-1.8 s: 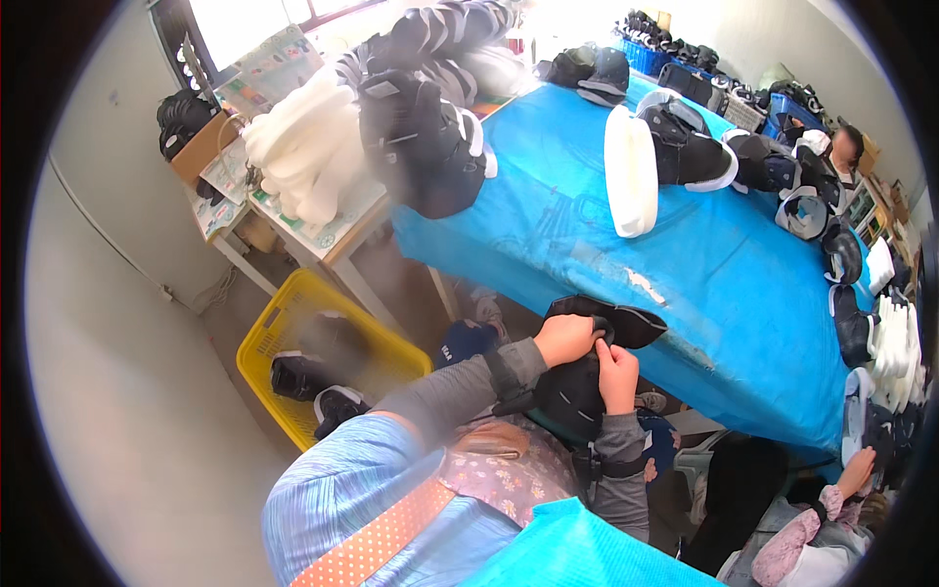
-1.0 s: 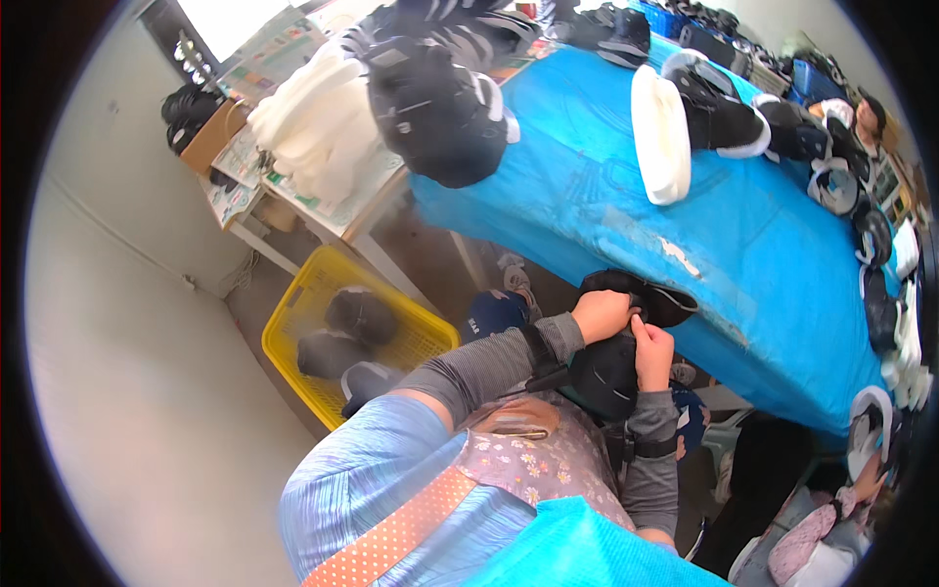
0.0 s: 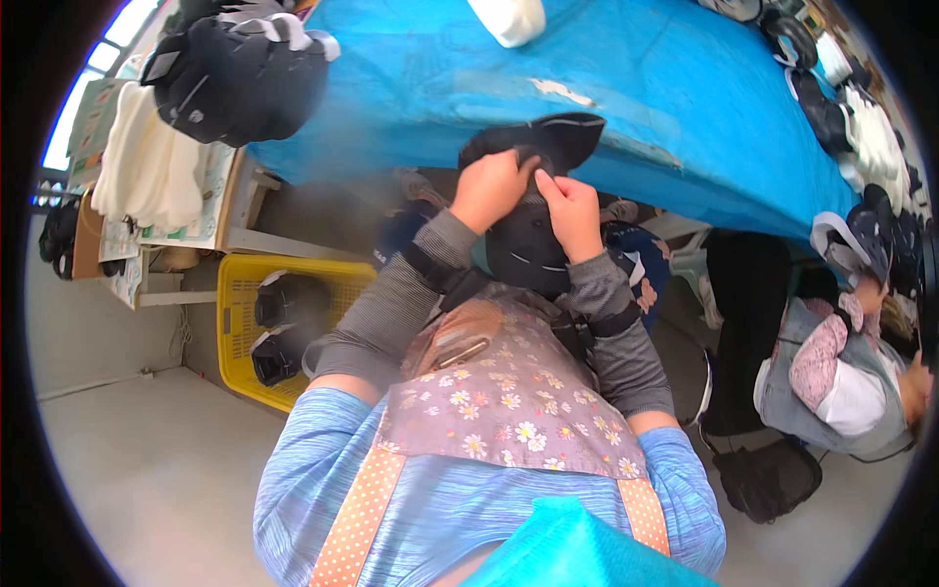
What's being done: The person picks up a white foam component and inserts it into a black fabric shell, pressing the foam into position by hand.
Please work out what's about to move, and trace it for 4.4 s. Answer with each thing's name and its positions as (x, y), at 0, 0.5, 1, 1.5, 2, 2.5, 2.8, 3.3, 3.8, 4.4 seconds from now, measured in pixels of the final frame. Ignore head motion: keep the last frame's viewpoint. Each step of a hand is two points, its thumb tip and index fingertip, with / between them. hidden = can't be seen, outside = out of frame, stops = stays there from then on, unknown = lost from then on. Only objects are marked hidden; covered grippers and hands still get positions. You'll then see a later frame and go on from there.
black fabric shoe upper: (528, 203) (534, 215) (538, 214) (544, 217) (542, 216) (536, 216) stops
right hand: (539, 176)/(549, 200) (544, 180)/(542, 202) (554, 177)/(546, 191) (559, 177)/(549, 197) (553, 174)/(548, 197) (549, 176)/(549, 201) (544, 172)/(549, 202) stops

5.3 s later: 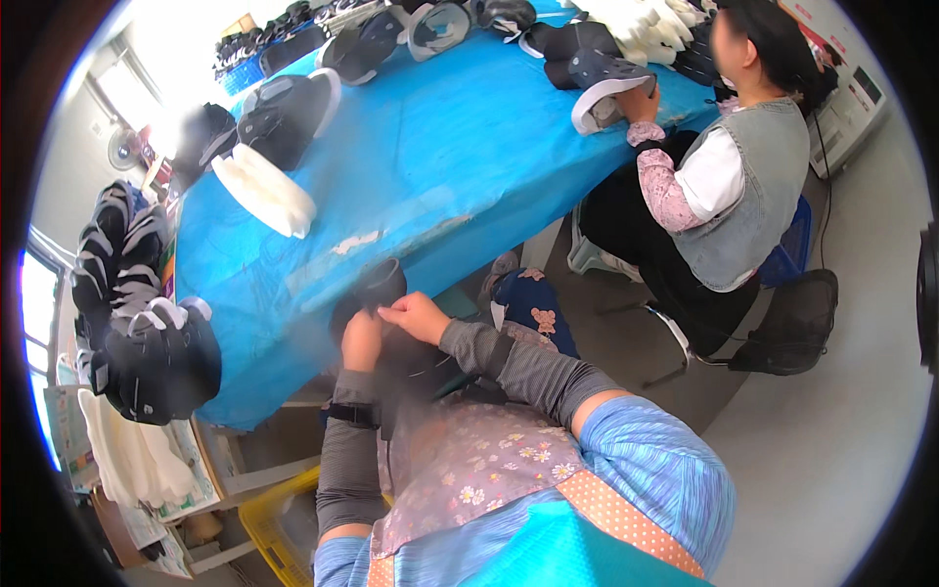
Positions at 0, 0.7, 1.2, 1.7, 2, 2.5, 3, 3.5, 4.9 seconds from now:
left hand: (380, 312)/(375, 316) (384, 303)/(376, 307) (363, 300)/(361, 307) (363, 303)/(366, 311) (362, 304)/(369, 313) (359, 306)/(365, 318) (354, 315)/(362, 331) (362, 320)/(368, 329) (368, 326)/(370, 331)
right hand: (380, 309)/(393, 323) (387, 298)/(400, 313) (386, 300)/(387, 298) (387, 295)/(390, 303) (393, 288)/(395, 292) (393, 291)/(400, 278) (386, 296)/(394, 286) (400, 284)/(404, 273) (398, 275)/(399, 279)

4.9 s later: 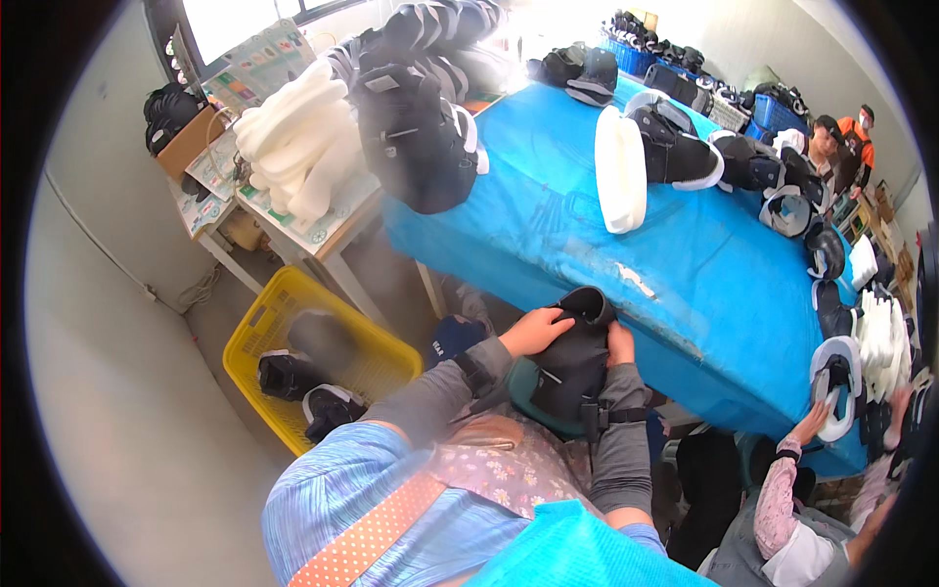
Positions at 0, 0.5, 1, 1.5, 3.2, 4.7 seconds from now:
left hand: (571, 321)/(563, 323) (544, 304)/(538, 314) (540, 320)/(536, 320) (589, 298)/(575, 291) (573, 306)/(561, 308) (570, 320)/(570, 315)
right hand: (609, 316)/(602, 317) (579, 421)/(573, 430) (569, 397)/(565, 372) (600, 395)/(593, 368) (593, 373)/(577, 357) (585, 380)/(581, 361)

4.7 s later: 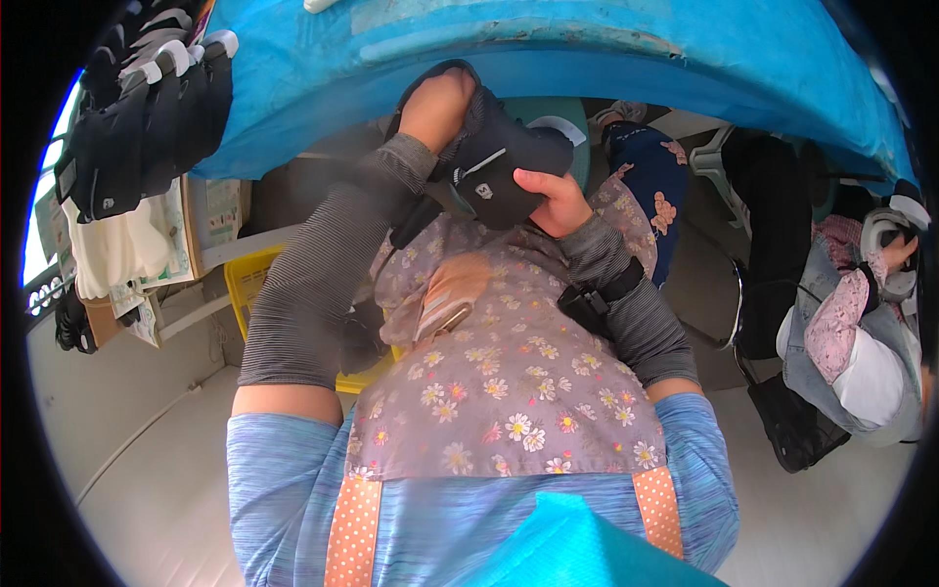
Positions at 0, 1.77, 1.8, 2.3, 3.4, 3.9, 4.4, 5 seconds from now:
black fabric shoe upper: (489, 151) (496, 147) (495, 143) (469, 143) (489, 134) (494, 140) (496, 151) (501, 152)
left hand: (463, 94)/(461, 88) (453, 81)/(451, 86) (451, 78)/(449, 85) (427, 66)/(430, 67) (458, 71)/(434, 93) (467, 89)/(464, 88) (458, 94)/(453, 98) (469, 95)/(467, 95)
right hand: (519, 174)/(502, 149) (515, 187)/(501, 158) (509, 192)/(499, 161) (515, 181)/(507, 155) (528, 174)/(511, 142) (523, 176)/(506, 148) (526, 184)/(505, 154) (532, 185)/(505, 160)

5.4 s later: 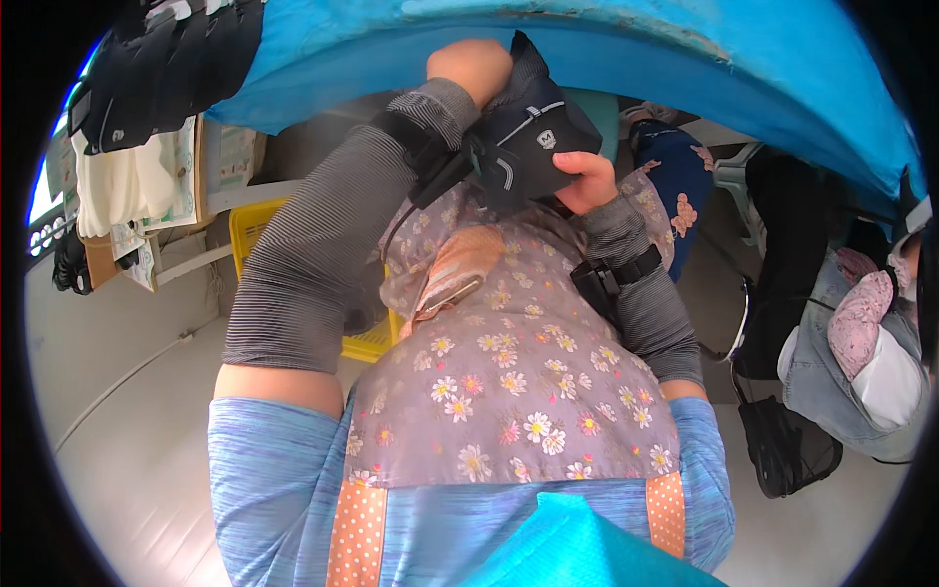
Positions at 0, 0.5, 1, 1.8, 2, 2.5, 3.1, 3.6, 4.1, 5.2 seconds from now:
black fabric shoe upper: (528, 123) (533, 123) (530, 131) (528, 128) (530, 131) (533, 109) (513, 109) (505, 110) (534, 119) (520, 156)
left hand: (492, 71)/(492, 68) (503, 64)/(499, 67) (503, 72)/(501, 70) (498, 65)/(498, 64) (503, 65)/(501, 64) (484, 48)/(483, 60) (458, 42)/(485, 68) (424, 109)/(431, 149) (507, 34)/(486, 40) (524, 48)/(504, 56)
right hand: (562, 155)/(540, 127) (563, 161)/(535, 125) (561, 161)/(529, 133) (559, 157)/(534, 139) (563, 159)/(531, 132) (512, 191)/(515, 149) (543, 179)/(538, 148) (540, 172)/(534, 146) (576, 160)/(561, 115) (595, 150)/(556, 126)

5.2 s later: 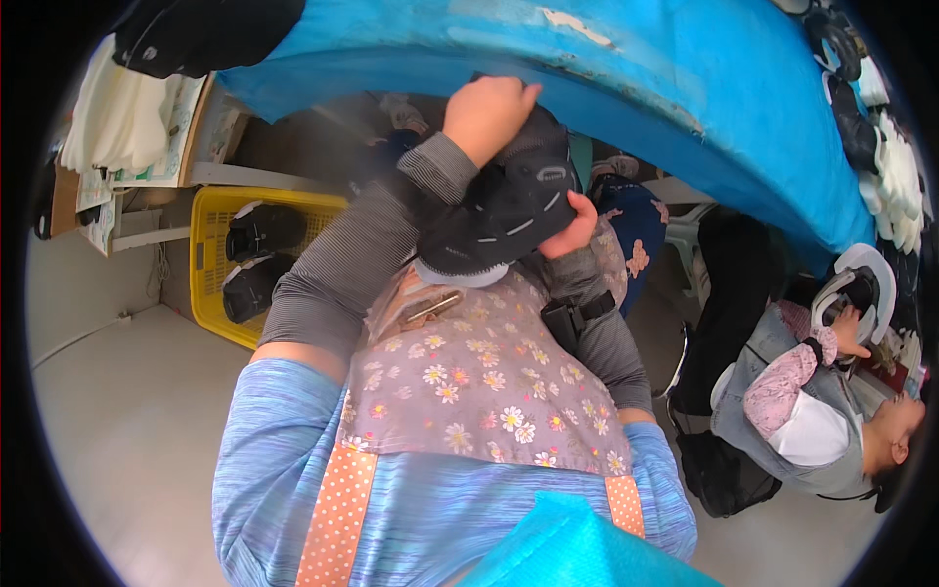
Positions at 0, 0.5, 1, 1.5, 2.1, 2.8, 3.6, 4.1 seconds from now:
left hand: (533, 94)/(512, 97) (529, 98)/(512, 100) (529, 97)/(505, 110) (533, 105)/(511, 115) (534, 98)/(507, 112) (541, 91)/(511, 105) (539, 86)/(506, 102) (512, 108)/(528, 88)

